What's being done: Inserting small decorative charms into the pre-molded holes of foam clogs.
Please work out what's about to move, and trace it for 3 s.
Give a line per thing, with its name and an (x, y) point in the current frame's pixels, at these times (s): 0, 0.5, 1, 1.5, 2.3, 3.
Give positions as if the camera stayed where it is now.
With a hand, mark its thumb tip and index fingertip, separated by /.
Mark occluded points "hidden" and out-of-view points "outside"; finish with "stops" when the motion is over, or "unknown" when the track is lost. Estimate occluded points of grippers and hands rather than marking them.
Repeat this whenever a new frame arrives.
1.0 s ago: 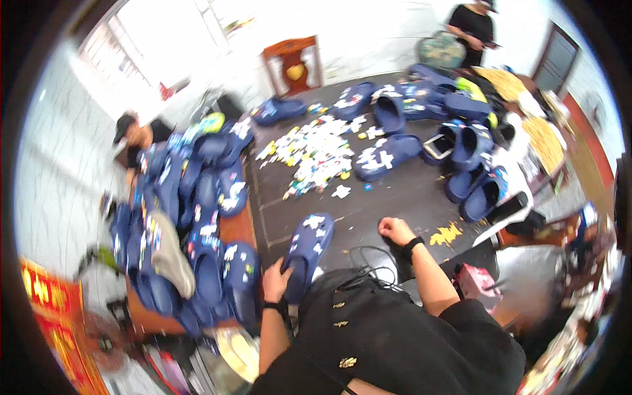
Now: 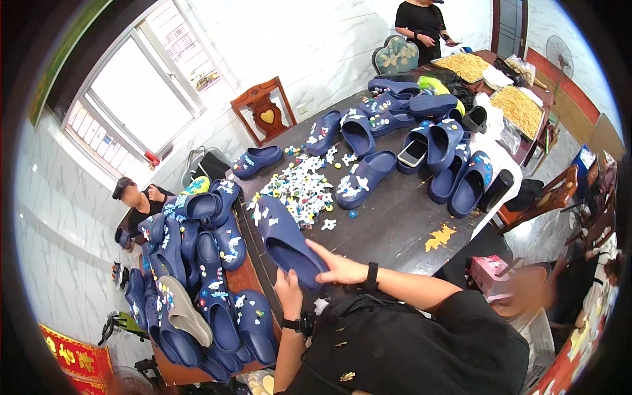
navy foam clog with charms: (287, 240) (427, 130) (459, 129) (469, 141) stops
smartphone in white case: (413, 154) (413, 154) (413, 154) (411, 149) (368, 189) (308, 243)
left hand: (292, 270)/(289, 262) (286, 300)/(281, 289) (292, 305)/(288, 295) (298, 310)/(294, 301) (301, 270)/(307, 262) (286, 241)/(312, 233)
right hand: (318, 280)/(309, 239) (431, 161)/(440, 150) (462, 135)/(477, 129) (404, 160)/(403, 149) (387, 156)/(386, 149) (487, 181)/(504, 158)

